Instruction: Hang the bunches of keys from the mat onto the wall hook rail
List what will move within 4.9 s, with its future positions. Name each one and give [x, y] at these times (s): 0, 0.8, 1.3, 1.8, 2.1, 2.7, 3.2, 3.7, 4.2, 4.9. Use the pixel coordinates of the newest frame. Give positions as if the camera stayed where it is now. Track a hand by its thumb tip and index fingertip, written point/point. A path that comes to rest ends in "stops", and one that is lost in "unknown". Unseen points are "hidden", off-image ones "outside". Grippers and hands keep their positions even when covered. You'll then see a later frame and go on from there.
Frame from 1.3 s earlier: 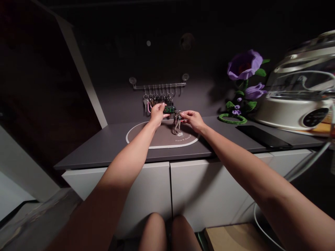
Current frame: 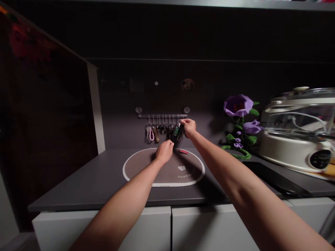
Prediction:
key bunch with red tag: [183, 151] [183, 151] [183, 151] [183, 151] [183, 151] [179, 151] [177, 152] [177, 151] [177, 150] [175, 149]
left hand: [173, 144]/[173, 146] [171, 144]/[172, 146] [171, 145]/[172, 147] [173, 147]/[175, 148] [174, 149]/[175, 150] [174, 152]/[175, 152] [173, 152]/[174, 152] [175, 151]/[176, 151] [173, 147]/[175, 149] [173, 144]/[173, 145]
right hand: [181, 120]/[181, 121] [180, 120]/[180, 121] [181, 123]/[180, 123] [184, 131]/[183, 128] [185, 145]/[184, 143] [181, 153]/[181, 151] [182, 151]/[180, 151] [179, 147]/[178, 150] [180, 144]/[178, 145] [177, 145]/[176, 146]

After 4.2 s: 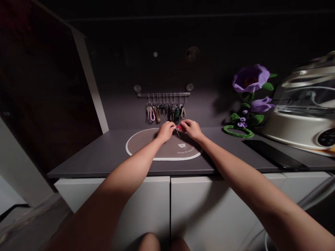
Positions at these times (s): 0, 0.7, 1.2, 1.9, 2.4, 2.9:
key bunch with red tag: [178, 129] [176, 128] [179, 126] [191, 108] [189, 108] [187, 109]
left hand: [175, 127]/[176, 128] [174, 123]/[175, 124] [178, 122]/[177, 123] [176, 126]/[177, 130] [176, 126]/[177, 130] [178, 127]/[173, 118]
right hand: [181, 123]/[180, 125] [178, 125]/[178, 125] [179, 122]/[180, 124] [191, 100]/[191, 102] [189, 102]/[190, 103] [191, 112]/[191, 110]

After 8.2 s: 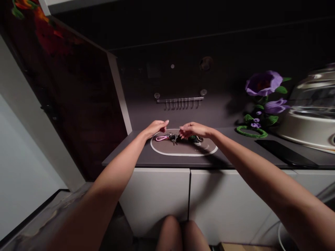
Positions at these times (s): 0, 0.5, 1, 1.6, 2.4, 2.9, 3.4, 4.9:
key bunch with pink loop: [162, 138] [162, 138] [162, 138] [162, 138] [163, 138] [166, 137] [169, 132] [166, 113]
left hand: [168, 122]/[164, 129] [160, 127]/[160, 141] [167, 124]/[164, 134] [166, 126]/[168, 127] [167, 131]/[169, 131] [166, 128]/[168, 129] [165, 123]/[165, 125] [158, 122]/[160, 123]
right hand: [182, 127]/[182, 132] [192, 126]/[191, 141] [181, 122]/[181, 135] [172, 127]/[171, 128] [172, 133]/[172, 134] [171, 127]/[170, 128] [169, 123]/[169, 124] [167, 108]/[166, 108]

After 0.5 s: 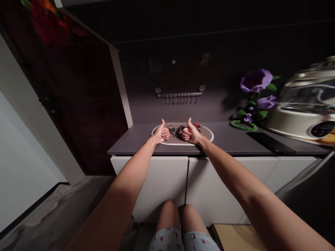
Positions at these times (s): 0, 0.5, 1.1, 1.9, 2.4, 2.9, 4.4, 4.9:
key bunch with pink loop: [163, 130] [163, 130] [163, 130] [164, 130] [167, 129] [170, 124] [167, 107] [168, 110]
left hand: [162, 119]/[162, 132] [168, 116]/[165, 126] [167, 119]/[168, 120] [167, 124]/[169, 124] [167, 121]/[168, 122] [166, 116]/[166, 118] [159, 115]/[161, 117] [160, 116]/[161, 118]
right hand: [191, 118]/[191, 132] [181, 115]/[182, 126] [172, 121]/[171, 121] [172, 126]/[172, 127] [172, 120]/[170, 121] [169, 117]/[169, 117] [168, 102]/[167, 102] [167, 104]/[167, 106]

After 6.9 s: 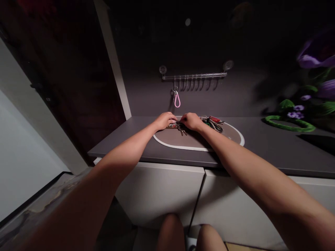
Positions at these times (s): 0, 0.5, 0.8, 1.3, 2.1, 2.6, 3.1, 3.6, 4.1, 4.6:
small bunch of silver keys: hidden [173, 122] [173, 120] [174, 115] [177, 114] [184, 99] [179, 89] [179, 91] stops
left hand: [175, 121]/[178, 122] [173, 118]/[175, 119] [173, 114]/[174, 115] [175, 110]/[175, 109] [176, 107]/[176, 110] [174, 113]/[175, 117] [175, 114]/[176, 118] stops
right hand: [183, 122]/[180, 122] [182, 121]/[179, 121] [179, 119]/[177, 119] [176, 113]/[175, 113] [179, 110]/[180, 111] [184, 93]/[187, 96] [184, 83]/[184, 84] [183, 87]/[181, 86] [182, 89]/[182, 91] [182, 95]/[182, 95]

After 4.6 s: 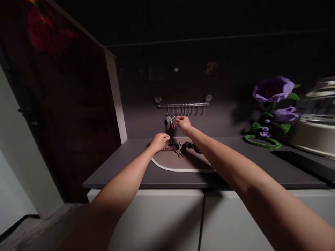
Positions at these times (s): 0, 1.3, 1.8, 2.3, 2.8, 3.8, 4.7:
small bunch with black-headed key: hidden hidden [168, 142] [171, 138] [172, 138] [180, 127] [177, 116]
right hand: [175, 120]/[175, 120] [177, 143]/[175, 143] [176, 141]/[175, 142] [174, 137]/[173, 138] [173, 135]/[173, 136] [180, 122]/[181, 124] [178, 112]/[177, 112]

